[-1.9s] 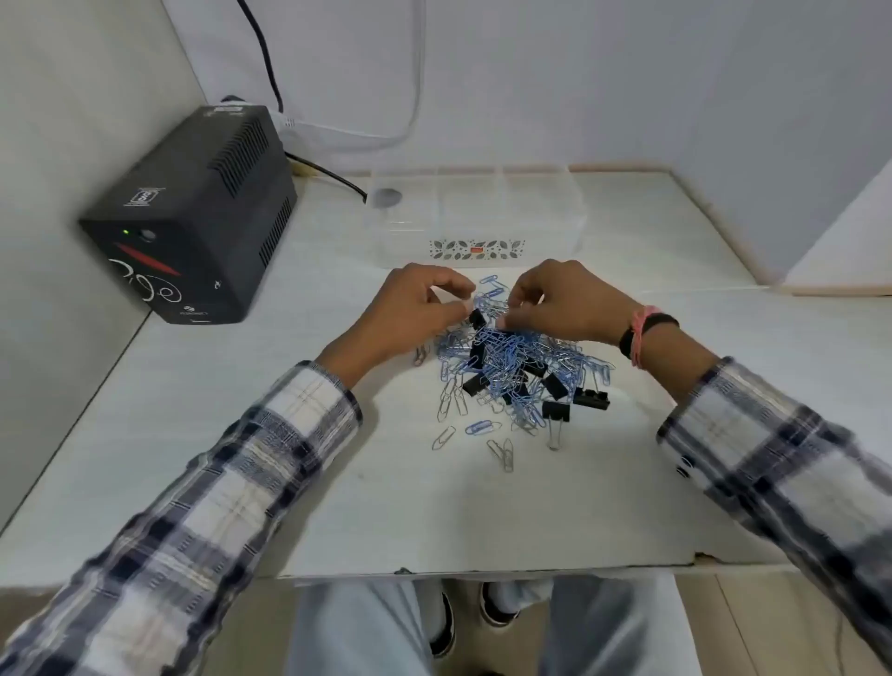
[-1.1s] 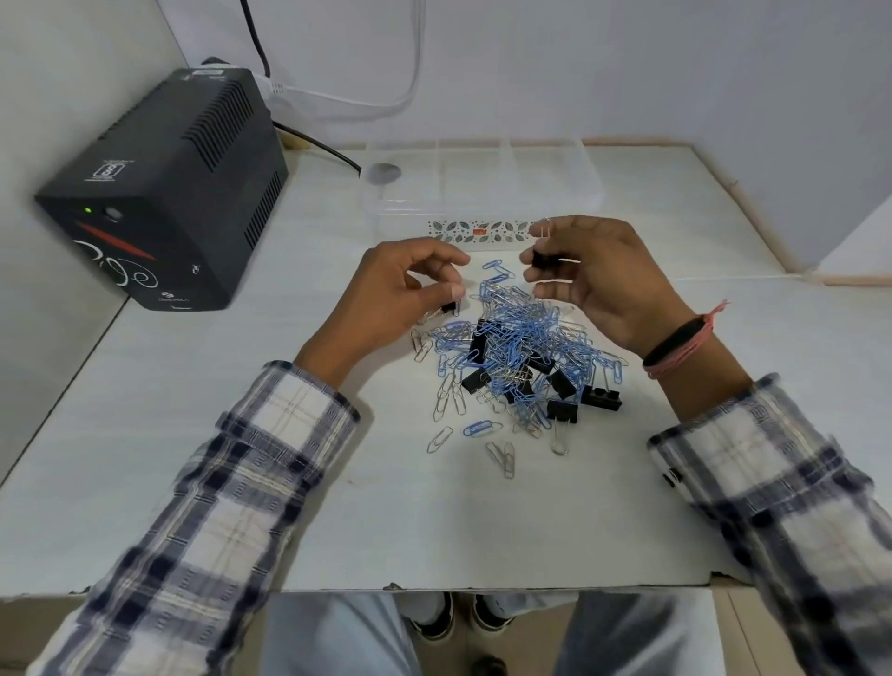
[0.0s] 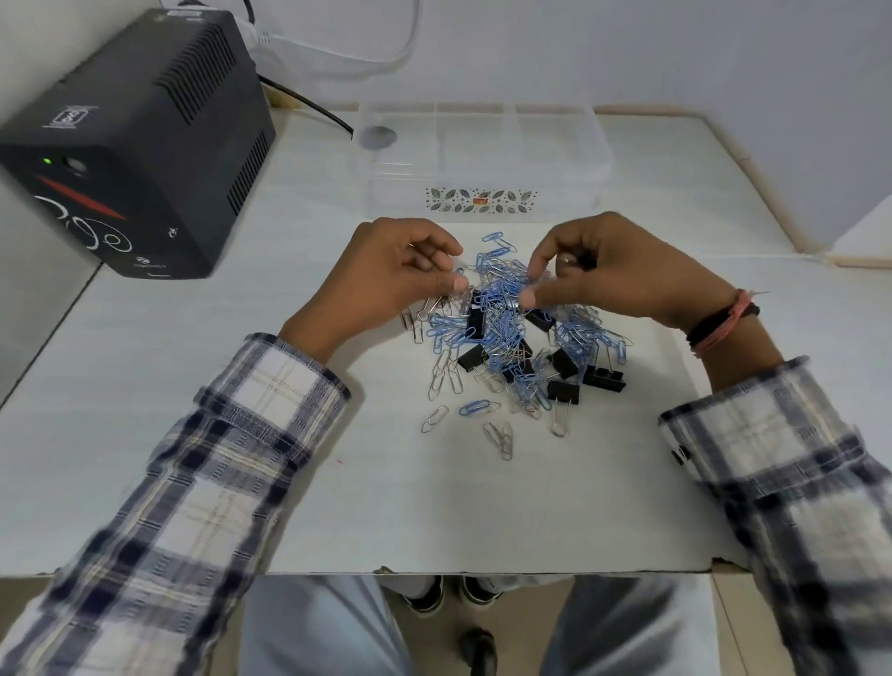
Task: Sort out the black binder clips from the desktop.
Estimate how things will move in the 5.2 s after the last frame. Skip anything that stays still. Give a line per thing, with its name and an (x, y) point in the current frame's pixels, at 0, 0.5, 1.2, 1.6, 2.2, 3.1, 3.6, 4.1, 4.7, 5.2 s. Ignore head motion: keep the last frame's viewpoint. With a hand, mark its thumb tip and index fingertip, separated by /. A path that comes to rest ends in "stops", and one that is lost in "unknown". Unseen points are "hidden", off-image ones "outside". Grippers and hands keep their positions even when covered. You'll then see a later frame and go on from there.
black binder clip: (439, 274) (451, 255) (404, 287) hidden hidden hidden (397, 276) hidden hidden hidden
black binder clip: (585, 259) (583, 270) (580, 283) (583, 255) (584, 259) (585, 258) (570, 259) hidden hidden hidden
black binder clip: (539, 319) (534, 304) (526, 310) (537, 219) (562, 224) (567, 222) (564, 214) (557, 253) (554, 277) (558, 274)
black binder clip: (475, 323) (475, 323) (475, 323) (475, 323) (478, 321) (456, 330) (438, 232) hidden hidden hidden
left hand: (463, 288)/(456, 257) (451, 243)/(457, 228) (459, 239)/(472, 238) (472, 276)/(475, 262) (488, 334)/(499, 282) (459, 351)/(491, 308) (423, 217)/(456, 226) (459, 259)/(458, 256) (471, 307)/(481, 289) (481, 295)/(466, 286)
right hand: (524, 297)/(534, 281) (531, 319)/(546, 303) (539, 320)/(521, 302) (551, 231)/(527, 217) (561, 217)/(532, 224) (563, 210)/(535, 220) (534, 177)/(547, 217) (511, 265)/(507, 270) (531, 289)/(504, 286) (525, 289)/(520, 296)

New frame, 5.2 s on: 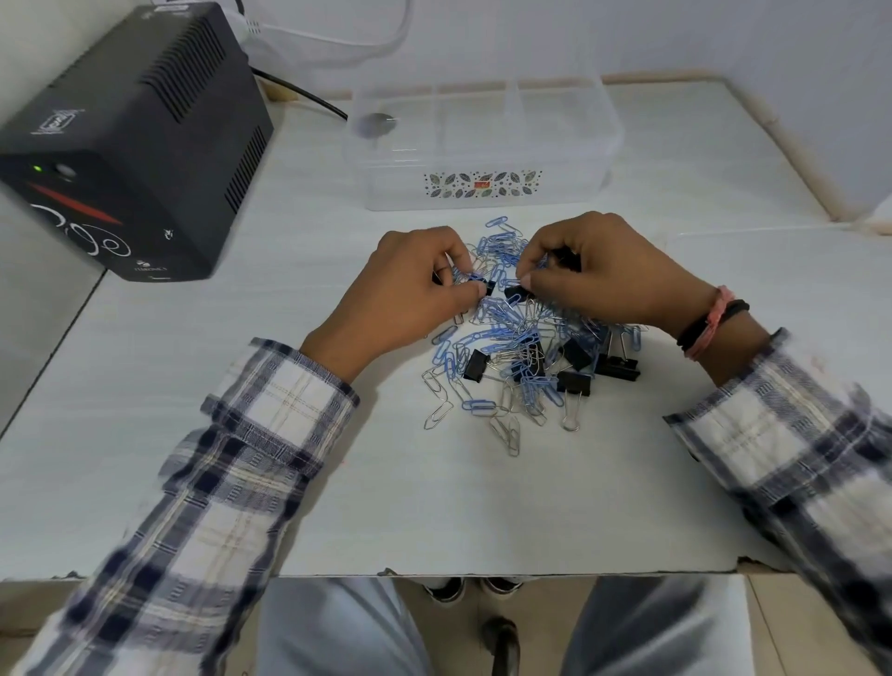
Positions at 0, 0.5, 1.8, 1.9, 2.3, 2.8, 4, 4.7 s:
black binder clip: (566, 258) (562, 268) (561, 247) (565, 240) (558, 244) (563, 276) hidden hidden
black binder clip: (485, 287) (475, 279) (482, 249) (483, 224) (438, 251) (410, 250) hidden hidden
black binder clip: (475, 365) (475, 365) (475, 365) (475, 365) (475, 365) (475, 365) (473, 376) (465, 327)
left hand: (484, 284)/(468, 275) (494, 296)/(475, 282) (484, 226)/(472, 268) (462, 191)/(473, 241) (468, 215)/(462, 237) (445, 198)/(437, 225) (503, 372)/(484, 343) (478, 358)/(468, 326)
right hand: (530, 275)/(525, 283) (514, 296)/(526, 297) (511, 253)/(503, 253) (509, 241)/(505, 247) (491, 247)/(495, 247) (524, 309)/(515, 301) (566, 233)/(541, 234) (552, 362)/(527, 334)

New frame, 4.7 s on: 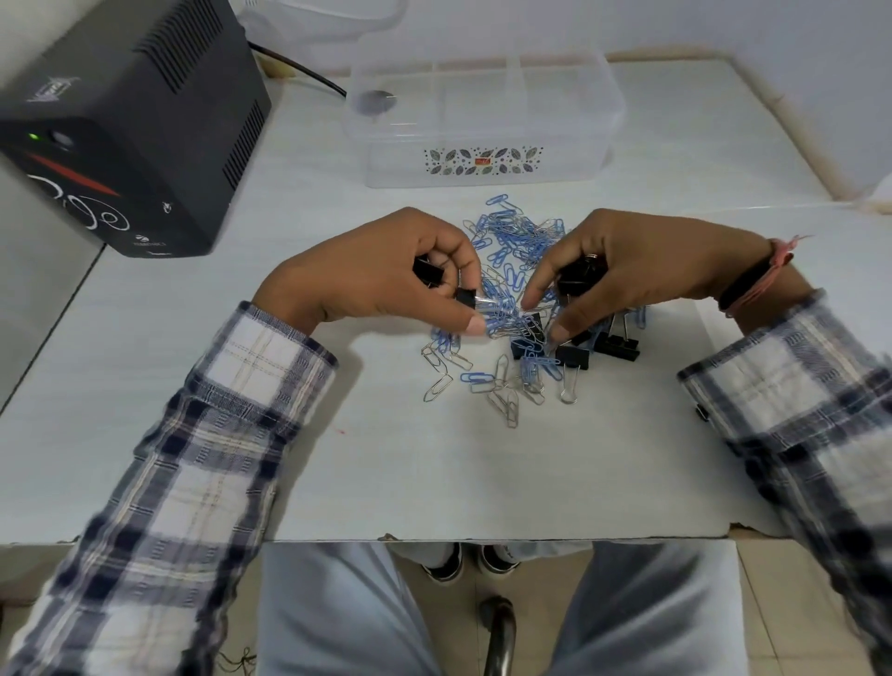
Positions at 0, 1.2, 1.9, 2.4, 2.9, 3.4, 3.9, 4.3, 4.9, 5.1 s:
black binder clip: (535, 328) (534, 213) (591, 176) hidden hidden hidden hidden hidden hidden hidden
black binder clip: (525, 348) (525, 348) (525, 348) (525, 348) (525, 348) (520, 350) (515, 305) (493, 230) (412, 187) (415, 196)
left hand: (478, 331)/(468, 300) (475, 218)/(485, 222) (414, 193)/(419, 197) (440, 191)/(444, 211) (475, 207)/(459, 230) (504, 366)/(540, 332) (508, 314)/(507, 293) (487, 248)/(488, 229) (418, 177)/(439, 188) (435, 183)/(439, 195)
right hand: (552, 335)/(527, 308) (555, 230)/(535, 197) (583, 161)/(576, 166) (541, 230)/(536, 226) (518, 223)/(513, 230) (614, 127)/(581, 144) (604, 112)/(580, 151) (527, 247)/(552, 250) (571, 335)/(561, 315) (574, 341)/(571, 316)

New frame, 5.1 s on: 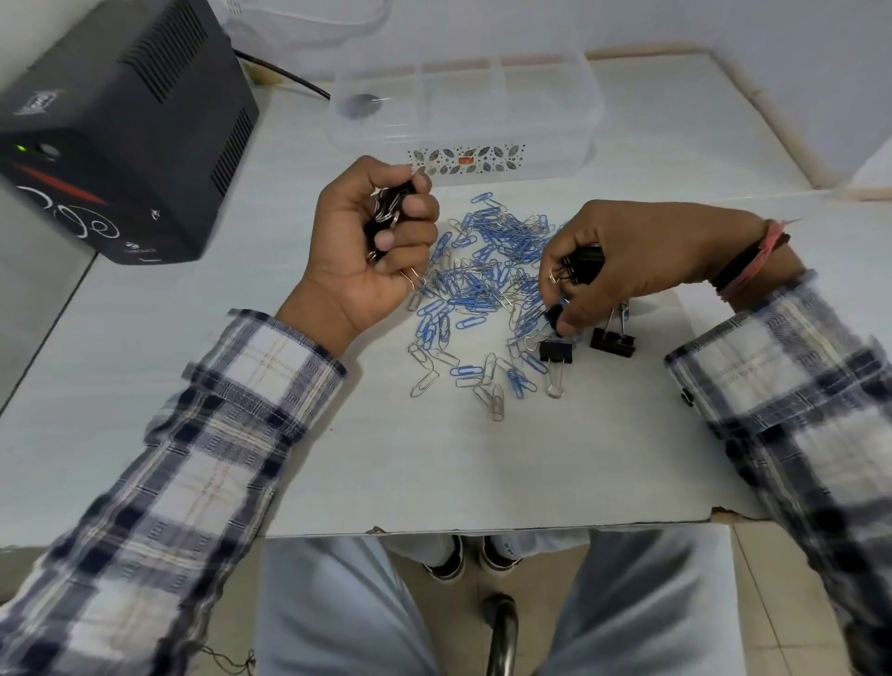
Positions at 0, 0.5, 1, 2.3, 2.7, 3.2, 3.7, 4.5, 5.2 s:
black binder clip: (557, 318) (571, 242) (587, 293) (590, 283) (546, 204) hidden hidden hidden hidden
black binder clip: (556, 351) (556, 351) (561, 355) (549, 321) (373, 200) (349, 231) hidden hidden hidden
large black binder clip: (612, 342) (612, 342) (612, 342) (612, 342) (612, 342) (612, 342) (612, 342) (612, 342) (563, 340)
left hand: (415, 182)/(419, 193) (491, 258)/(519, 251) (557, 352)/(567, 327) (537, 324)/(540, 315) (373, 198)/(370, 215) (345, 204)/(340, 226) (328, 199)/(337, 197) (313, 170)/(332, 155) (456, 243)/(475, 221)
right hand: (556, 333)/(554, 308) (574, 253)/(594, 242) (597, 201)/(551, 193) (579, 283)/(591, 273) (529, 200)/(525, 209) (367, 205)/(378, 207) (395, 194)/(381, 194) (584, 324)/(593, 310) (564, 276)/(549, 263)

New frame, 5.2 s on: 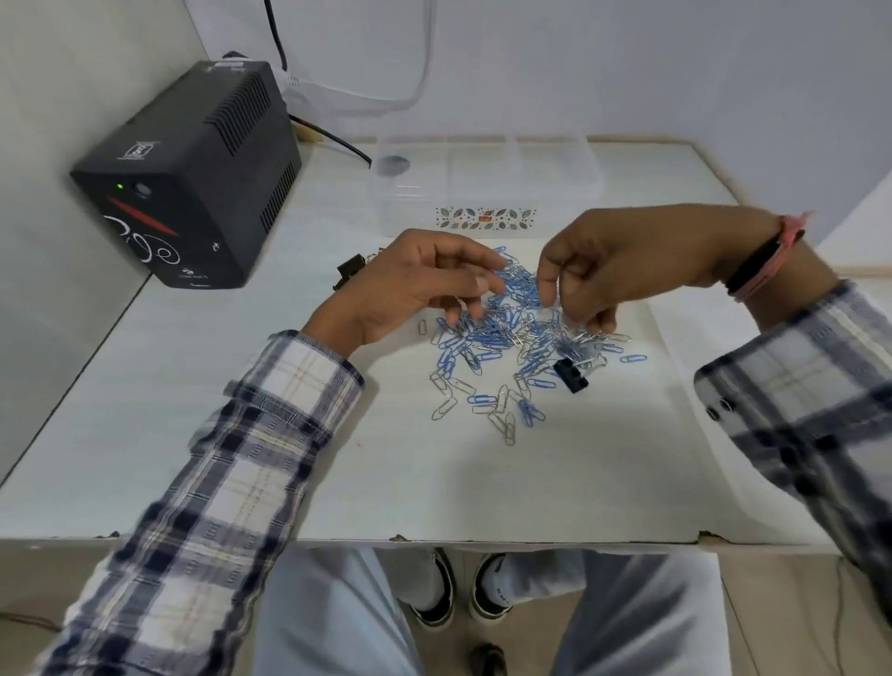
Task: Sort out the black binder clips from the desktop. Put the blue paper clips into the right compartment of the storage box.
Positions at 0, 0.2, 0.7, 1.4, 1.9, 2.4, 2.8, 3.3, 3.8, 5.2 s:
large black binder clip: (570, 375) (568, 377) (548, 347) (364, 238) hidden hidden hidden hidden hidden hidden
bunch of blue and silver paper clips: (516, 315) (516, 315) (516, 315) (516, 315) (509, 315) (526, 326) (525, 329) (510, 328) (515, 311) (567, 174)
left hand: (479, 288)/(495, 270) (475, 288)/(491, 271) (475, 312)/(493, 285) (380, 237)/(387, 239) (391, 244)/(394, 236) (457, 419)/(465, 300) (503, 373)/(490, 321) (493, 382)/(485, 294) (496, 333)/(497, 308) (528, 145)/(533, 145)
right hand: (572, 321)/(559, 310) (566, 387)/(569, 349) (555, 324)/(553, 325) (554, 257)/(534, 253) (528, 276)/(489, 281) (613, 398)/(566, 305) (548, 365)/(574, 322) (537, 358)/(525, 288) (531, 326)/(524, 311) (618, 157)/(598, 161)

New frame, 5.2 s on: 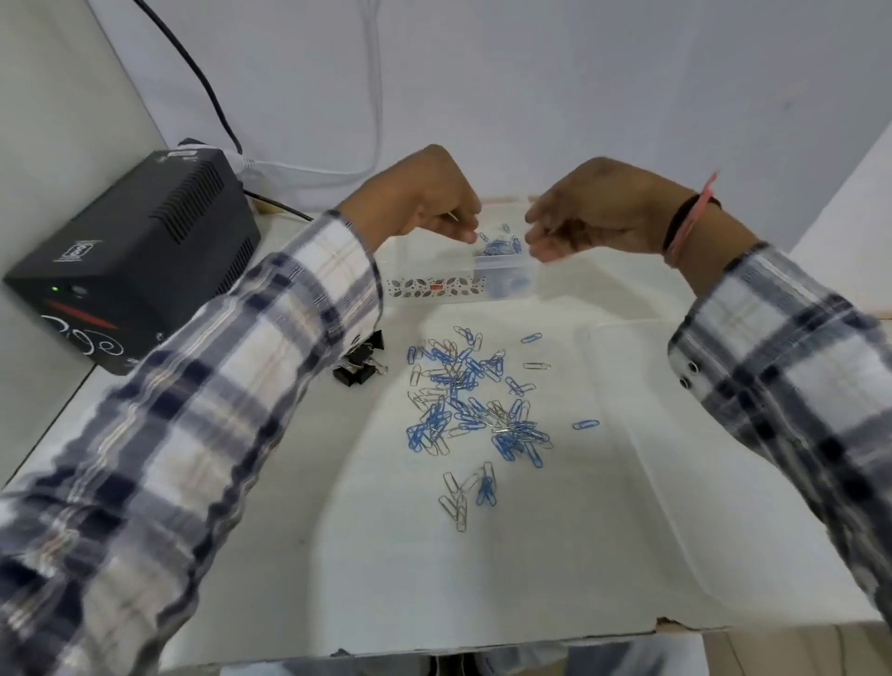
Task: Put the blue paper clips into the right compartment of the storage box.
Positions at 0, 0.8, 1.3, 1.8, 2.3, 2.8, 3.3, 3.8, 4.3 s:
bunch of blue and silver paper clips: (502, 251) (500, 280) stops
bunch of blue and silver paper clips: (471, 397) (471, 397) (479, 411) (476, 411) (472, 399) (475, 386) (522, 241) (506, 245) (502, 260)
left hand: (468, 221)/(473, 219) (431, 341)/(435, 351) (462, 498)/(443, 408) (467, 446)/(446, 394) (456, 403)/(459, 387) (454, 394)/(455, 388) (505, 252)/(499, 247) (492, 226)/(494, 228) (460, 321)/(482, 327)
right hand: (553, 229)/(536, 231) (508, 351)/(469, 331) (505, 483)/(496, 398) (478, 466)/(491, 408) (473, 418)/(466, 390) (497, 400)/(493, 404) (540, 241)/(541, 248) (528, 208)/(520, 207) (570, 372)/(551, 370)

